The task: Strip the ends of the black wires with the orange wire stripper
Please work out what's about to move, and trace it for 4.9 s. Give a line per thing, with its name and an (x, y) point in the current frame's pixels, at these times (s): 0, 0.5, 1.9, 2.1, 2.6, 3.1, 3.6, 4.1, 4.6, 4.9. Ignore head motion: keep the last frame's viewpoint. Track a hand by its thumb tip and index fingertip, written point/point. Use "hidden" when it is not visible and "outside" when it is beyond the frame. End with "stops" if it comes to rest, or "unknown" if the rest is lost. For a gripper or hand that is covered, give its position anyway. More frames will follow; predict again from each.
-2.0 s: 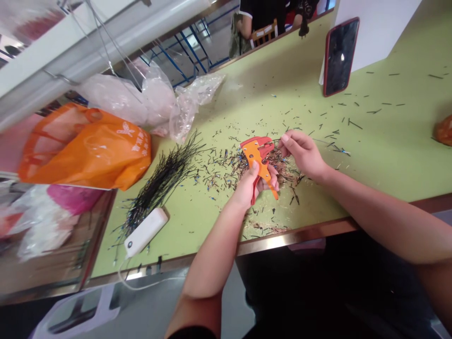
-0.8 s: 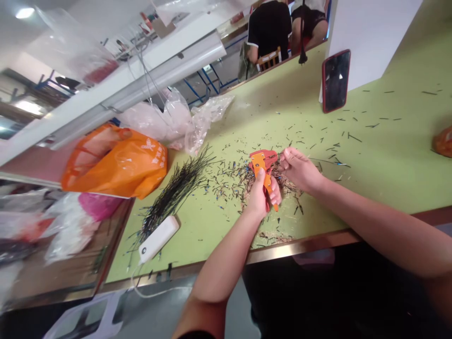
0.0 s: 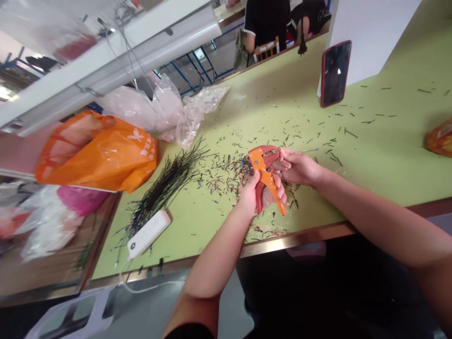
black wire with blue tip: (298, 153) (293, 155) (290, 159) (291, 159) (292, 157) (298, 152) (292, 153) (292, 151) (295, 152) (295, 152)
left hand: (256, 165)/(272, 186) (260, 167)/(271, 182) (261, 167)/(271, 190) (262, 170)/(270, 191) (259, 168)/(269, 191) (250, 157)/(265, 186) (260, 169)/(273, 192) (261, 172)/(276, 192) (261, 167)/(269, 192) (264, 168)/(269, 192)
right hand: (278, 152)/(287, 162) (273, 153)/(281, 164) (269, 159)/(278, 171) (268, 160)/(277, 172) (267, 162)/(277, 171) (274, 150)/(275, 163) (268, 165)/(272, 169) (268, 165)/(274, 171) (266, 163)/(270, 169) (267, 159)/(272, 168)

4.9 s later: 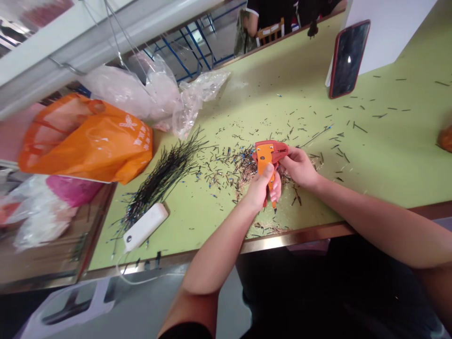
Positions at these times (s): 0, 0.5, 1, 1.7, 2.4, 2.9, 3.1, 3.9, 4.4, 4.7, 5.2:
orange wire stripper: (267, 165) (266, 164) (266, 163) (265, 162) (267, 162) (267, 163) (268, 163) (261, 160) (259, 160) (262, 161) (263, 161)
black wire with blue tip: (302, 147) (308, 143) (304, 145) (314, 138) (317, 142) (321, 141) (321, 141) (305, 136) (303, 134) (306, 134) (320, 127)
left hand: (268, 163)/(272, 189) (259, 156)/(276, 183) (260, 159)/(278, 181) (258, 162)/(280, 179) (266, 166)/(282, 178) (272, 165)/(280, 185) (273, 164)/(279, 184) (240, 153)/(270, 178) (243, 152)/(269, 177) (245, 153)/(275, 178) (266, 162)/(279, 178)
right hand: (272, 153)/(275, 163) (280, 144)/(287, 160) (275, 148)/(281, 162) (297, 132)/(293, 148) (286, 141)/(291, 158) (287, 142)/(292, 158) (286, 142)/(293, 159) (301, 123)/(303, 146) (304, 116)/(309, 139) (312, 107)/(318, 135) (325, 93)/(326, 122)

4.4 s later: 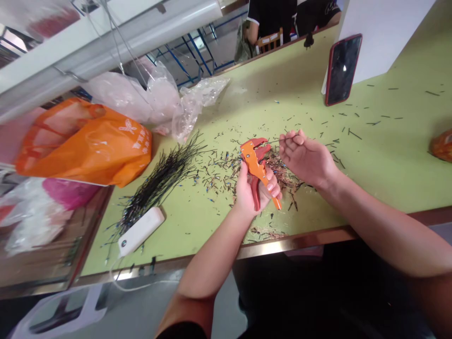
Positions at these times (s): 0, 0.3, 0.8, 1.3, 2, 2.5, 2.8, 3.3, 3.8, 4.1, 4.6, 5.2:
orange wire stripper: (256, 165) (259, 166) (259, 166) (274, 170) (271, 170) (268, 170) (268, 169) (266, 170) (262, 172) (270, 172) (215, 156) (267, 169)
black wire with blue tip: (298, 140) (302, 140) (315, 133) (316, 135) (308, 143) (308, 144) (313, 141) (318, 139) (328, 137) (328, 135) (351, 122) (326, 133)
left hand: (240, 157)/(266, 182) (242, 158)/(271, 183) (262, 168)/(275, 183) (281, 178)/(289, 188) (282, 175)/(285, 187) (282, 174)/(279, 191) (271, 173)/(278, 189) (264, 179)/(275, 193) (279, 185)/(274, 195) (277, 185)/(278, 190) (225, 161)/(225, 162) (279, 186)/(281, 184)
right hand: (299, 123)/(304, 146) (307, 115)/(314, 141) (320, 102)/(321, 129) (330, 99)/(328, 131) (317, 110)/(322, 137) (321, 106)/(323, 136) (334, 99)/(331, 133) (351, 90)/(344, 127) (344, 93)/(345, 127) (354, 80)/(351, 120) (399, 73)/(385, 113) (346, 90)/(345, 124)

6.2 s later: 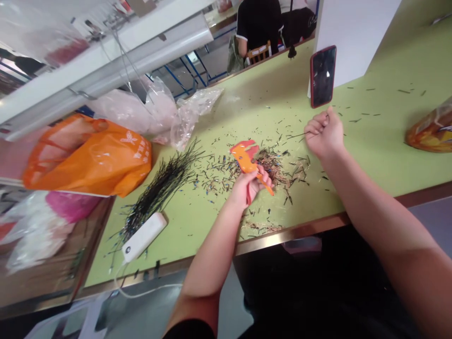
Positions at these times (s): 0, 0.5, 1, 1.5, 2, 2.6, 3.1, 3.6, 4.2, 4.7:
orange wire stripper: (247, 163) (257, 166) (265, 173) (263, 173) (263, 173) (264, 175) (265, 174) (255, 168) (250, 164) (249, 163)
black wire with blue tip: (315, 130) (306, 135) (289, 148) (285, 151) (286, 151) (285, 152) (285, 153) (287, 147) (285, 147) (300, 135)
left hand: (258, 170)/(259, 174) (267, 176)/(271, 178) (270, 186)/(277, 191) (272, 185)/(274, 194) (272, 185)/(272, 195) (276, 186)/(272, 197) (277, 183)/(271, 196) (269, 174)/(263, 186) (262, 167)/(264, 171) (263, 174)/(265, 172)
right hand: (330, 101)/(331, 120) (320, 97)/(325, 122) (284, 122)/(296, 143) (279, 127)/(292, 146) (280, 126)/(291, 147) (279, 129)/(290, 147) (279, 128)/(288, 149) (288, 120)/(295, 140) (285, 118)/(293, 143) (275, 140)/(289, 146)

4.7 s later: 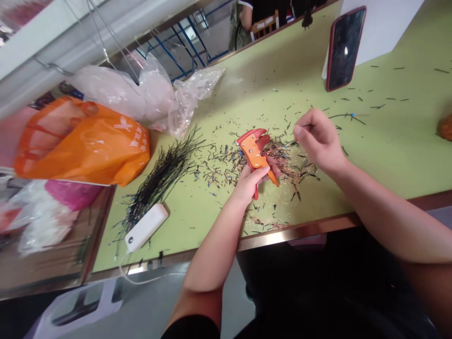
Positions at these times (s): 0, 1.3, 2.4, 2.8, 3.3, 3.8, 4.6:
orange wire stripper: (255, 153) (252, 152) (208, 151) (203, 150) (237, 154) (256, 157) (255, 156)
black wire with blue tip: (318, 122) (295, 132) (290, 128) (280, 123) (281, 136) (298, 122) (290, 130)
left hand: (270, 167)/(272, 164) (271, 160)/(269, 157) (238, 148)/(233, 150) (229, 146)/(225, 149) (263, 161)/(261, 160) (272, 173)/(276, 173) (272, 169)/(275, 169)
right hand: (288, 128)/(303, 135) (290, 116)/(299, 134) (285, 132)/(283, 137) (282, 145)/(282, 140) (278, 134)/(273, 144) (300, 112)/(292, 129) (288, 124)/(285, 134)

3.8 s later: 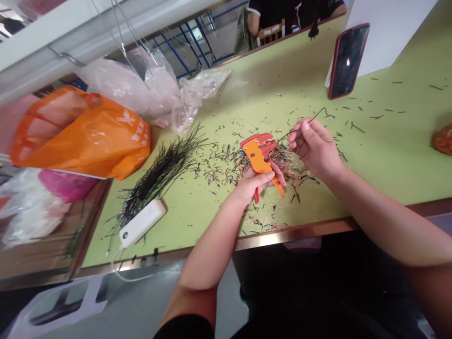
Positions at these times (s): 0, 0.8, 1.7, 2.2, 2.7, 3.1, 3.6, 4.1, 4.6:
orange wire stripper: (259, 158) (258, 157) (259, 159) (269, 160) (251, 155) (270, 167) (271, 168) (269, 166) (263, 161)
black wire with blue tip: (302, 126) (293, 134) (291, 136) (298, 136) (293, 137) (294, 152) (294, 154) (293, 153) (289, 139)
left hand: (274, 174)/(278, 174) (274, 171)/(276, 171) (278, 165)/(271, 180) (282, 164)/(276, 182) (255, 159)/(264, 173) (271, 176)/(287, 166) (274, 171)/(283, 182) (268, 163)/(273, 188) (256, 151)/(273, 179)
right hand: (305, 117)/(296, 133) (292, 128)/(288, 138) (290, 130)/(286, 140) (295, 124)/(297, 135) (283, 136)/(292, 133) (273, 154)/(282, 159) (274, 158)/(276, 155) (272, 157)/(274, 155) (288, 133)/(288, 139)

